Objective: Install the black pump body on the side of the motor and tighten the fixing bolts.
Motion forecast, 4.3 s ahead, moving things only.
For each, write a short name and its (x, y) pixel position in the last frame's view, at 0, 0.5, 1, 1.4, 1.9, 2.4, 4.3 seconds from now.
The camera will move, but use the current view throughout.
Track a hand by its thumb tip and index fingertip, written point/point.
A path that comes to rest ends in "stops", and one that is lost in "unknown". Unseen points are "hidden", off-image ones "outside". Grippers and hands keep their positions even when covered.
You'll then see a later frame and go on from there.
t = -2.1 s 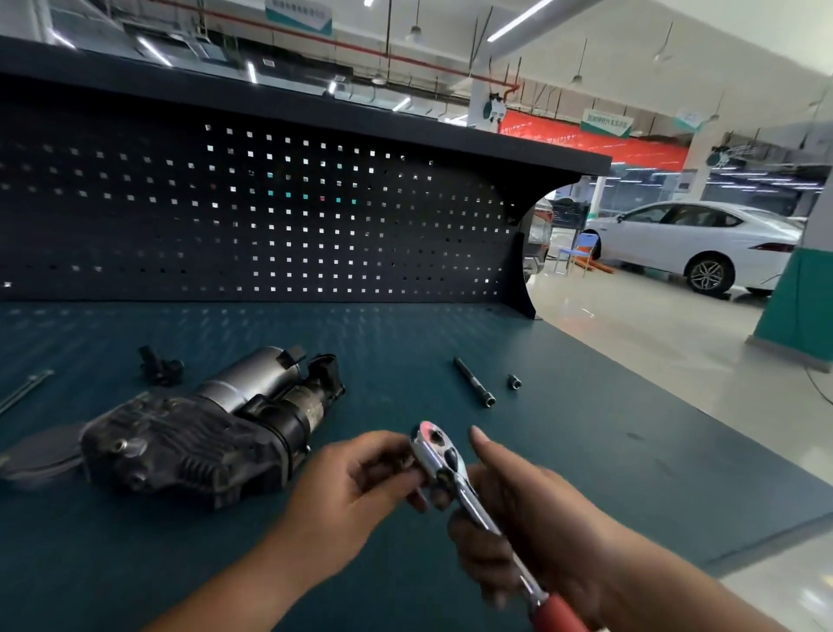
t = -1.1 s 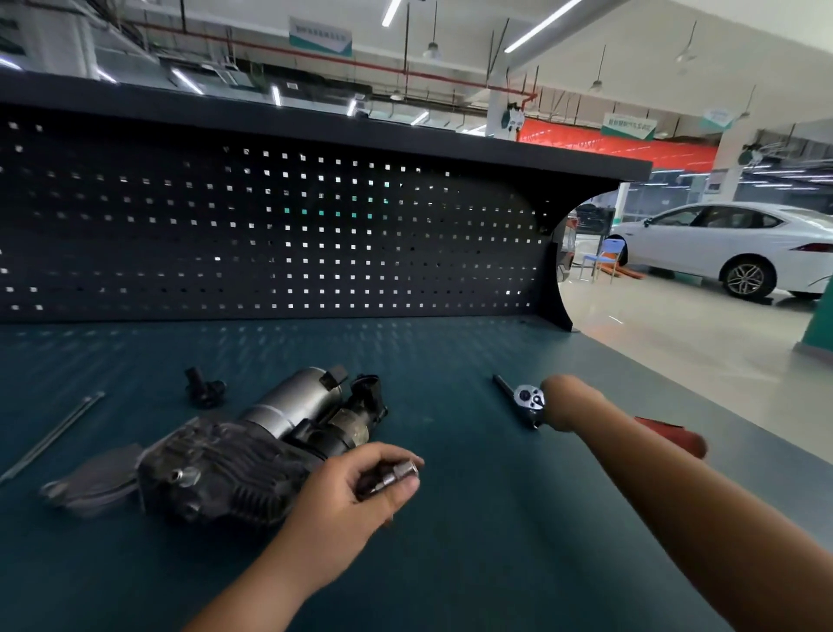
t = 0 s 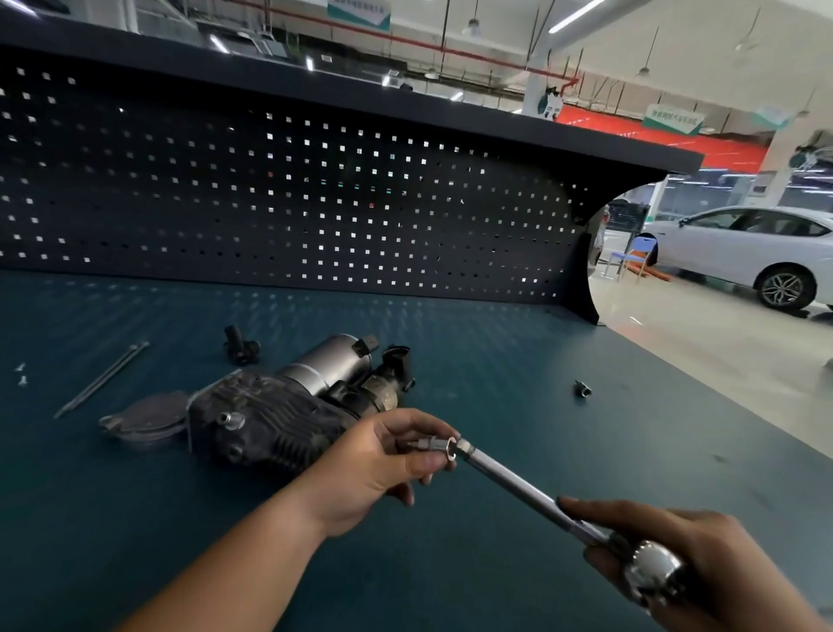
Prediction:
ratchet wrench with red handle: (664, 576) (651, 561) (638, 546) (595, 494) outside outside hidden
chrome extension bar: (534, 495) (529, 516) (514, 516) (450, 538) outside outside hidden
chrome bit socket: (436, 446) (430, 463) (426, 484) (386, 524) (303, 606) outside hidden
left hand: (447, 467)/(460, 444) (453, 484)/(465, 466) (451, 503)/(457, 487) (485, 542)/(470, 498) outside/(404, 628) outside (424, 626)/(439, 521)

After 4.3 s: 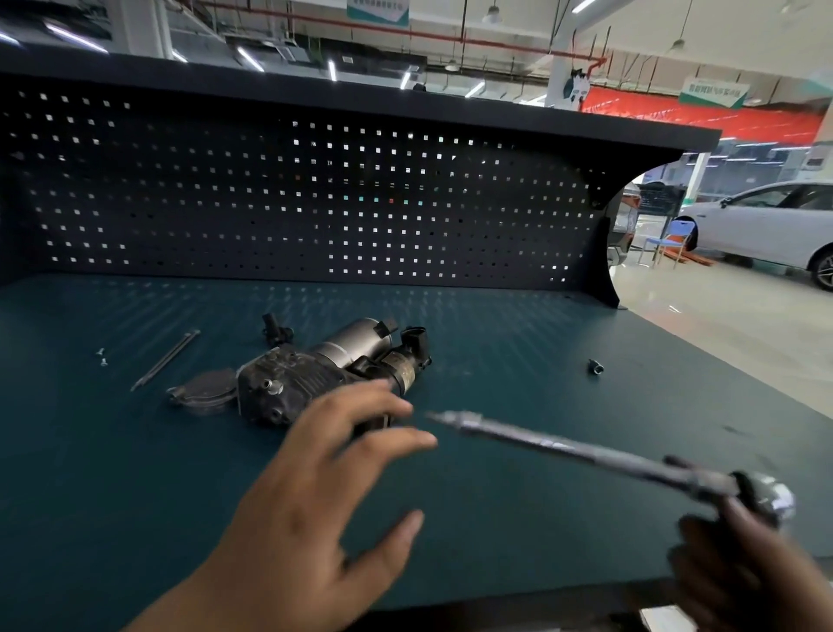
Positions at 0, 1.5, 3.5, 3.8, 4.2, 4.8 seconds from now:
black pump and motor assembly: (332, 371) (355, 375) (312, 366) (320, 357) (323, 358) (303, 357)
left hand: (420, 511)/(432, 437) (383, 347)/(340, 343) (293, 331)/(304, 317) (315, 318)/(313, 306) (310, 321)/(318, 301) (300, 312)/(320, 313)

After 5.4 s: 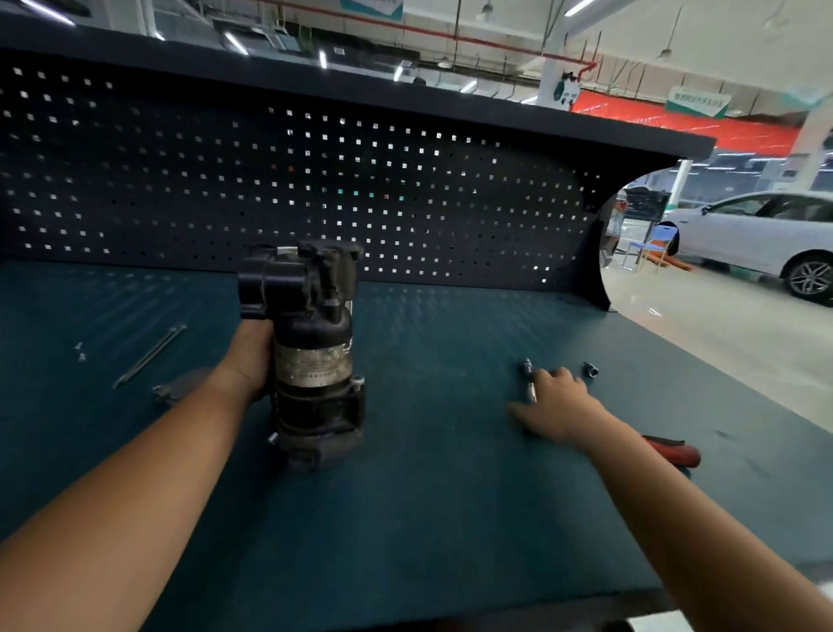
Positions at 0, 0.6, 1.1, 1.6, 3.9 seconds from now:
ratchet wrench with red handle: (622, 440) (630, 401) hidden hidden (450, 117)
chrome extension bar: (531, 388) (526, 354) hidden hidden (346, 234)
chrome bit socket: (527, 366) (506, 378) hidden hidden (352, 366)
right hand: (500, 401)/(526, 378) (543, 332)/(568, 356) unknown

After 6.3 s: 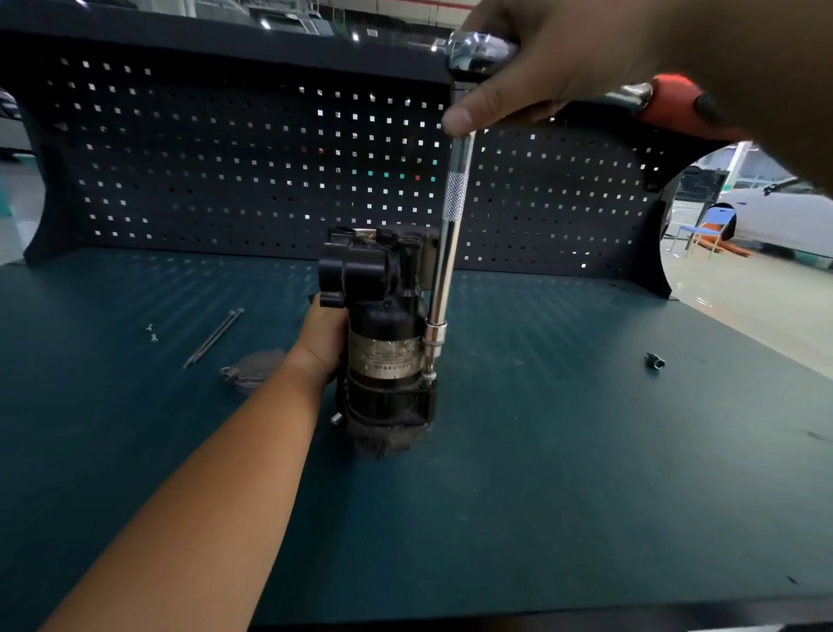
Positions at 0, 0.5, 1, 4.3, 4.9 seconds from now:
right hand: (427, 119)/(468, 97) (453, 102)/(431, 100) (411, 114)/(443, 113) (474, 142)/(464, 123) (410, 128)/(468, 133)

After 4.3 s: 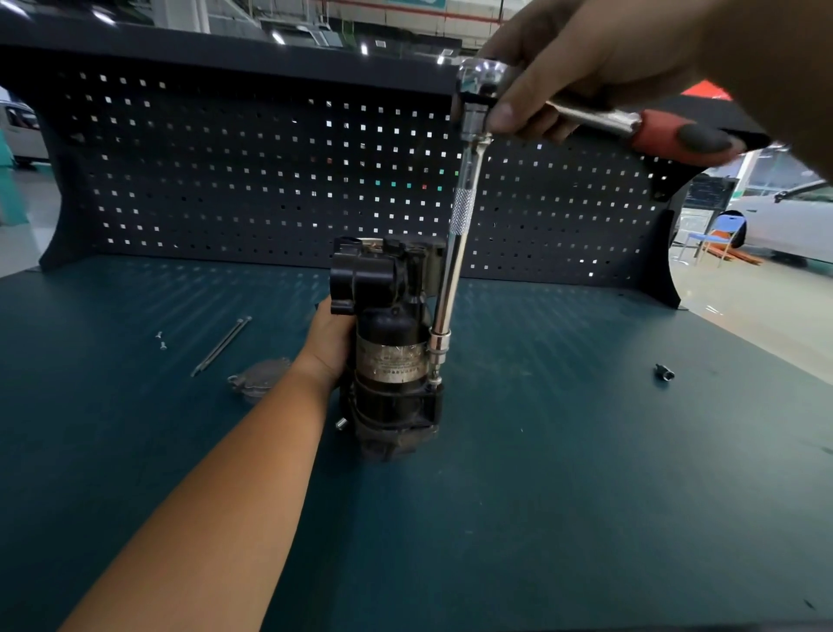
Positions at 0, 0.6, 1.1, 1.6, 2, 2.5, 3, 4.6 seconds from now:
right hand: (480, 159)/(471, 141) (417, 145)/(474, 147) (503, 133)/(447, 124) (442, 154)/(477, 151) (453, 122)/(465, 129) (455, 127)/(417, 92) (450, 143)/(450, 113) (473, 152)/(464, 142)

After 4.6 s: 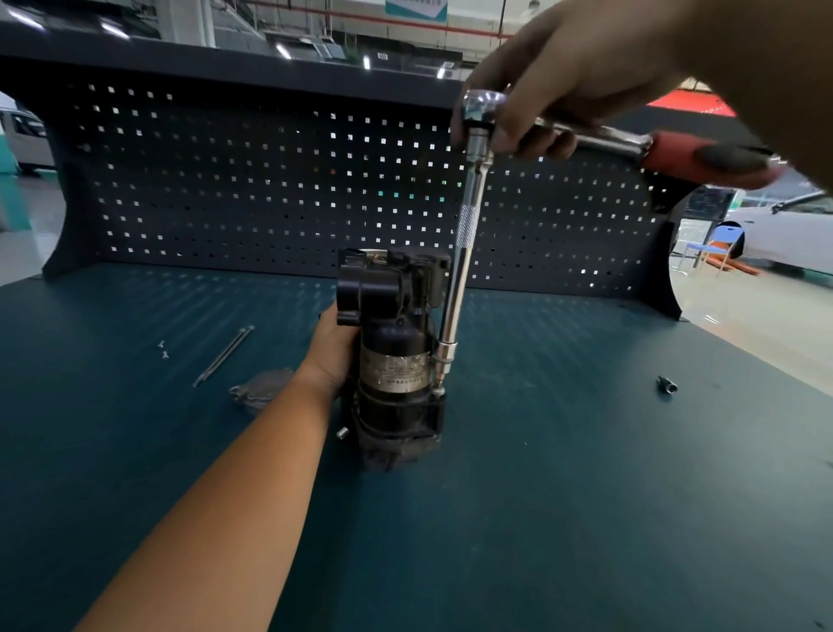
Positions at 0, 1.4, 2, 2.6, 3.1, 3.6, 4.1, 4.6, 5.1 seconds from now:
ratchet wrench with red handle: (625, 143) (592, 139) (621, 148) (589, 136) (596, 144) (583, 145) (592, 139) (598, 151) (601, 141)
chrome extension bar: (465, 236) (454, 240) (460, 236) (442, 237) (455, 244) (449, 239) (449, 241) (456, 245) (455, 243)
right hand: (481, 170)/(474, 161) (441, 170)/(415, 149) (471, 153)/(461, 147) (442, 149)/(417, 103) (417, 155)/(475, 154) (463, 156)/(427, 141) (428, 164)/(449, 155) (431, 169)/(464, 167) (443, 172)/(422, 138)

